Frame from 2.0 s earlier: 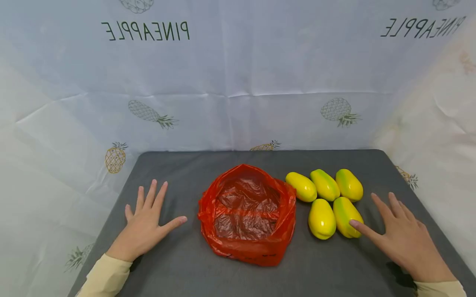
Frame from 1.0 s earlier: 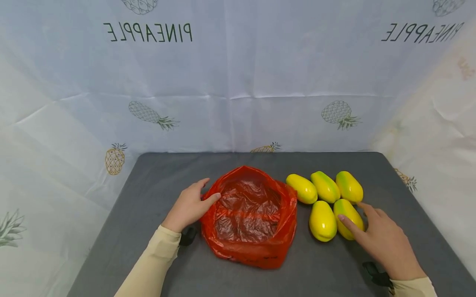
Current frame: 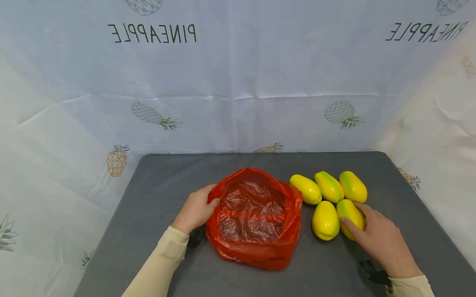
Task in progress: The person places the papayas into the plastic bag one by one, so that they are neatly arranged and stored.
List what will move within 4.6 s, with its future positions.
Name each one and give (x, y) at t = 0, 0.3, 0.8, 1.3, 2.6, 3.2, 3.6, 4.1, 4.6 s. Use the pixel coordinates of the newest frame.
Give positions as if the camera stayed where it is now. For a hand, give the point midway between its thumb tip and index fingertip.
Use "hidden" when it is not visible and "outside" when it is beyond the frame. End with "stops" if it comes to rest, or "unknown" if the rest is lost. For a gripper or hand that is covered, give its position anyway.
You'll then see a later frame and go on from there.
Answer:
yellow-green papaya: (350, 219) (354, 216) (338, 196) (290, 183) (238, 191) (236, 192) (235, 192) (235, 193) (234, 196)
right hand: (352, 212) (357, 211) (340, 193) (289, 180) (234, 191) stops

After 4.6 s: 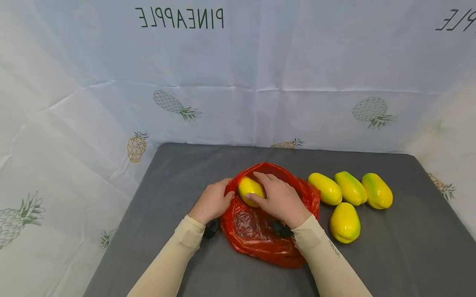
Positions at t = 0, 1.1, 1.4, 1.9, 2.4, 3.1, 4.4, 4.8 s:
yellow-green papaya: (345, 223) (348, 221) (347, 221) (346, 221) (355, 223) (338, 195) (257, 206) (250, 211)
right hand: (250, 186) (349, 215) (347, 214) (348, 215) (358, 216) (337, 192) (252, 205) (245, 210)

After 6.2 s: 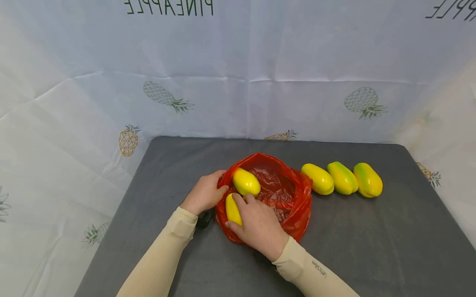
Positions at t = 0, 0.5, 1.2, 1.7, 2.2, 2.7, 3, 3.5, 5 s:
right hand: (229, 213) (229, 214) (228, 214) (259, 191) (339, 167) (373, 164) (376, 167) (375, 171) (378, 173)

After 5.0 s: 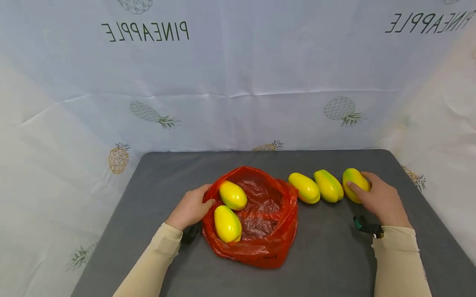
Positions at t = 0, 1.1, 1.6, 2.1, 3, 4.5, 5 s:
yellow-green papaya: (356, 185) (360, 181) (359, 178) (326, 177) (268, 178) (249, 185) (247, 184)
right hand: (361, 179) (365, 175) (363, 172) (327, 171) (266, 175) (247, 183) (246, 182)

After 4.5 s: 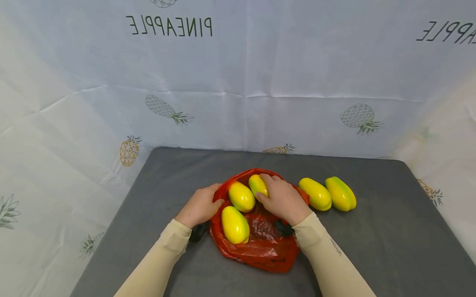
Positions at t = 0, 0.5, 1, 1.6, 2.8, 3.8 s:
right hand: (259, 185) (257, 184) (256, 184) (264, 186) (347, 179) (344, 186)

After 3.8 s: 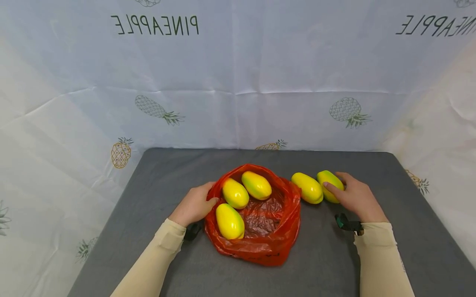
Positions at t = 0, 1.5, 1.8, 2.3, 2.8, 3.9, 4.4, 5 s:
yellow-green papaya: (331, 186) (331, 187) (337, 185) (340, 181) (344, 180) (297, 184) (277, 194) (255, 216)
right hand: (334, 179) (333, 181) (340, 179) (345, 175) (348, 175) (295, 181) (273, 192) (252, 216)

